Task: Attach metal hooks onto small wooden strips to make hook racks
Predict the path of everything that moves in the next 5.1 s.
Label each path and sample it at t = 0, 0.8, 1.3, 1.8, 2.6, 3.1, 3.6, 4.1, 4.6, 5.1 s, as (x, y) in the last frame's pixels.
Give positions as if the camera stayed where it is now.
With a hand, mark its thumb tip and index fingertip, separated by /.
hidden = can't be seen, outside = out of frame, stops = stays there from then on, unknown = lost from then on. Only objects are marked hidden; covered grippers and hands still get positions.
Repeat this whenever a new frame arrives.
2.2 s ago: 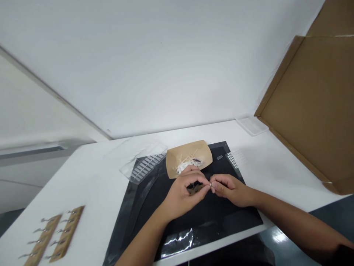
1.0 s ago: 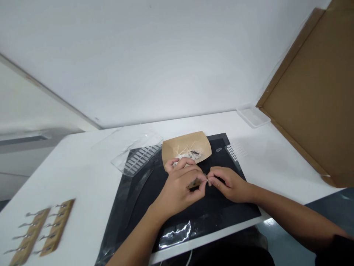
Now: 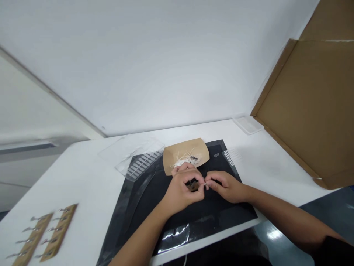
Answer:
right hand: (205, 183)/(207, 190) (207, 183)/(208, 192) (208, 181)/(209, 190) (208, 181)/(209, 190) (206, 185)/(207, 193) (209, 185)/(209, 195) (208, 184)/(208, 191) (207, 185)/(207, 191) (205, 191)/(207, 194) (204, 189)/(204, 190)

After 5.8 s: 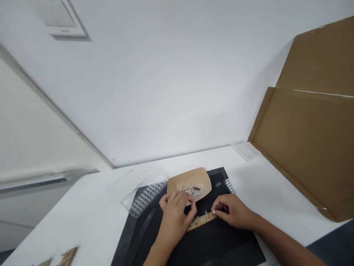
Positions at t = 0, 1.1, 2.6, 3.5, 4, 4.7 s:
long black nail file: hidden hidden hidden hidden (146, 226) (174, 185)
small clear nail tip: (213, 211) (214, 214) hidden (219, 215) (222, 212) hidden
left hand: (190, 202)/(193, 203) (209, 224)/(205, 210) (212, 218)/(209, 210) (160, 209)/(163, 199) (149, 233)/(139, 230) (174, 196)/(180, 185)
right hand: (215, 214)/(213, 213) (214, 216)/(215, 216) (227, 203)/(228, 199) (222, 216)/(223, 217) (226, 215)/(229, 215) (222, 205)/(227, 208)

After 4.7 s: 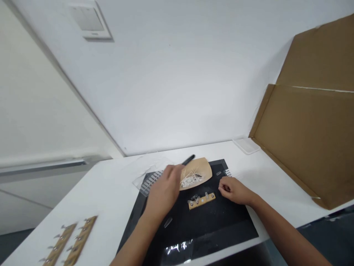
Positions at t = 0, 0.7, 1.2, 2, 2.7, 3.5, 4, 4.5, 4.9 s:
long black nail file: (178, 167) (201, 192) (201, 189) (198, 183) (187, 174) (186, 173) (184, 173) (184, 172) (174, 174)
small clear nail tip: hidden hidden (210, 195) (214, 183) (196, 168) (193, 167) (193, 165) (192, 167) (202, 172)
left hand: (178, 175)/(183, 168) (207, 197)/(212, 196) (206, 194)/(209, 190) (196, 188)/(207, 179) (188, 176)/(189, 173) (186, 175)/(188, 172) (185, 175)/(187, 172) (184, 175)/(186, 171) (177, 172)/(176, 170)
right hand: (220, 190)/(225, 192) (211, 201)/(214, 207) (207, 198)/(213, 194) (215, 182)/(217, 186) (197, 167)/(200, 172) (194, 166)/(197, 171) (194, 166)/(197, 171) (192, 166)/(195, 171) (201, 171)/(206, 174)

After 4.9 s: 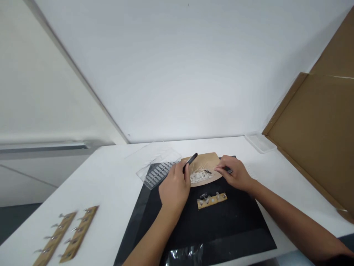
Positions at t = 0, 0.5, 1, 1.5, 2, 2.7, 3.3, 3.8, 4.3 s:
long black nail file: (184, 168) (170, 168) (176, 168) (178, 169) (178, 169) (181, 167) (153, 205) (149, 211) (149, 211)
small clear nail tip: (215, 169) (224, 186) (226, 193) (225, 194) (223, 193) stops
left hand: (187, 166)/(185, 163) (174, 167)/(172, 166) (180, 166)/(177, 165) (182, 168)/(179, 165) (183, 167)/(180, 166) (185, 167)/(183, 165) (157, 205)/(154, 202) (168, 219)/(167, 213) (179, 220)/(177, 219)
right hand: (215, 168)/(220, 172) (229, 186)/(231, 190) (228, 201)/(231, 198) (226, 202)/(228, 200) (225, 198)/(225, 200) (224, 200)/(224, 197) (229, 203)/(229, 187) (232, 200)/(232, 184) (232, 190)/(233, 184)

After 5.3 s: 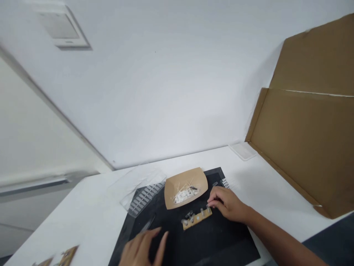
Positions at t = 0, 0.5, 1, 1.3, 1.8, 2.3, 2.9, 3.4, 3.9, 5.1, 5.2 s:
long black nail file: (142, 232) (142, 232) (145, 206) (188, 183) (188, 191) (184, 190) (184, 188) (183, 188) (182, 187) (175, 184) (160, 193)
small clear nail tip: (208, 205) (215, 189) (215, 188) (216, 182) (199, 180) (186, 175) (187, 177) (187, 176) (187, 176) (199, 186) (207, 193)
right hand: (209, 202)/(210, 204) (217, 188)/(219, 191) (218, 187)/(219, 190) (220, 182)/(220, 186) (201, 181)/(200, 183) (188, 175)/(189, 177) (188, 177)/(189, 181) (187, 177)/(189, 181) (187, 179)/(188, 183) (200, 186)/(203, 190) (209, 193)/(211, 195)

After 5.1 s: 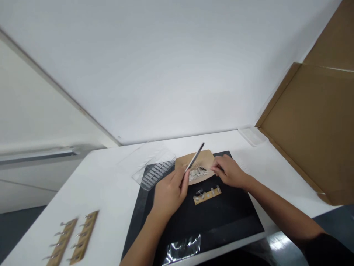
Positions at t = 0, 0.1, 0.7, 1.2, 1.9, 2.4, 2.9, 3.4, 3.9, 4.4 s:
small wooden strip with metal pegs: (207, 196) (207, 196) (207, 196) (208, 198) (210, 202) (206, 203) stops
long black nail file: (189, 167) (175, 175) (159, 205) stops
small clear nail tip: (211, 168) (218, 176) hidden hidden hidden hidden hidden hidden hidden hidden
left hand: (187, 175)/(188, 172) (174, 185)/(174, 178) (170, 204)/(163, 198) (190, 199)/(199, 188) (201, 208)/(203, 200) (200, 206)/(202, 204) (201, 207)/(200, 210) (201, 208)/(199, 210) (200, 209)/(200, 207) (199, 210)/(199, 210)
right hand: (212, 169)/(214, 173) (220, 175)/(221, 178) (225, 192)/(221, 184) (217, 202)/(217, 193) (211, 211)/(208, 196) (207, 205)/(205, 200) (206, 204)/(208, 203) (206, 205)/(208, 202) (206, 213)/(208, 204) (206, 213)/(209, 207)

